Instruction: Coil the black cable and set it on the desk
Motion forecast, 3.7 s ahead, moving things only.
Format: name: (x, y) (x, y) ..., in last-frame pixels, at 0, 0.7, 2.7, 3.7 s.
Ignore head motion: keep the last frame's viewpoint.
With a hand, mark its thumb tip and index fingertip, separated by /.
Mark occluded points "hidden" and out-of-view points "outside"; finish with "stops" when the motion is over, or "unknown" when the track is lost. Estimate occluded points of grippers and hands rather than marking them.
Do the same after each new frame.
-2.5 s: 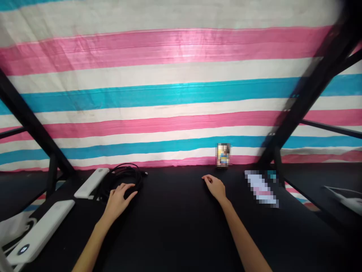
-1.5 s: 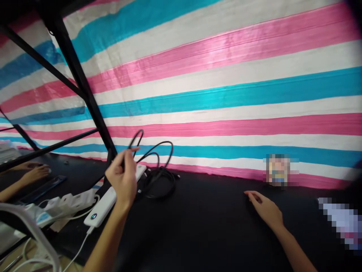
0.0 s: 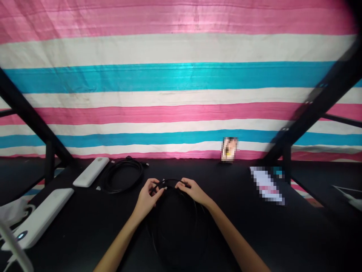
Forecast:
black cable with silver plugs: (176, 219) (170, 205) (174, 209) (187, 228)
left hand: (164, 187)/(159, 183) (155, 180)/(155, 180) unknown
right hand: (178, 184)/(180, 190) (187, 172)/(183, 177) (248, 208)/(228, 206) (217, 229)/(213, 219)

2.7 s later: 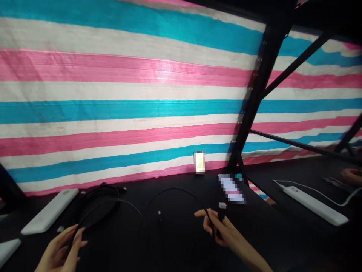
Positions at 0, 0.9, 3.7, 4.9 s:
black cable with silver plugs: (148, 227) (164, 248) (180, 215) (159, 232)
right hand: (207, 207)/(196, 212) (192, 240)/(188, 231) unknown

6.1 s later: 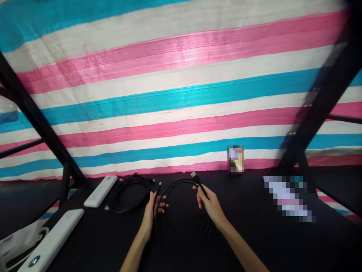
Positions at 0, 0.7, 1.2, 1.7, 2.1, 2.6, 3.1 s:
black cable with silver plugs: (182, 212) (181, 208) (182, 209) (182, 216) (180, 217) (181, 215) (185, 189)
left hand: (154, 191)/(164, 194) (152, 193)/(161, 190) (162, 200)/(171, 194) (162, 196)/(166, 201) (159, 197)/(157, 213) (164, 200)/(165, 213) (173, 204)/(176, 208)
right hand: (197, 187)/(192, 188) (201, 187)/(196, 183) (198, 189)/(192, 187) (201, 185)/(192, 189) (198, 187)/(191, 192) (195, 192)/(200, 201) (208, 188)/(214, 203)

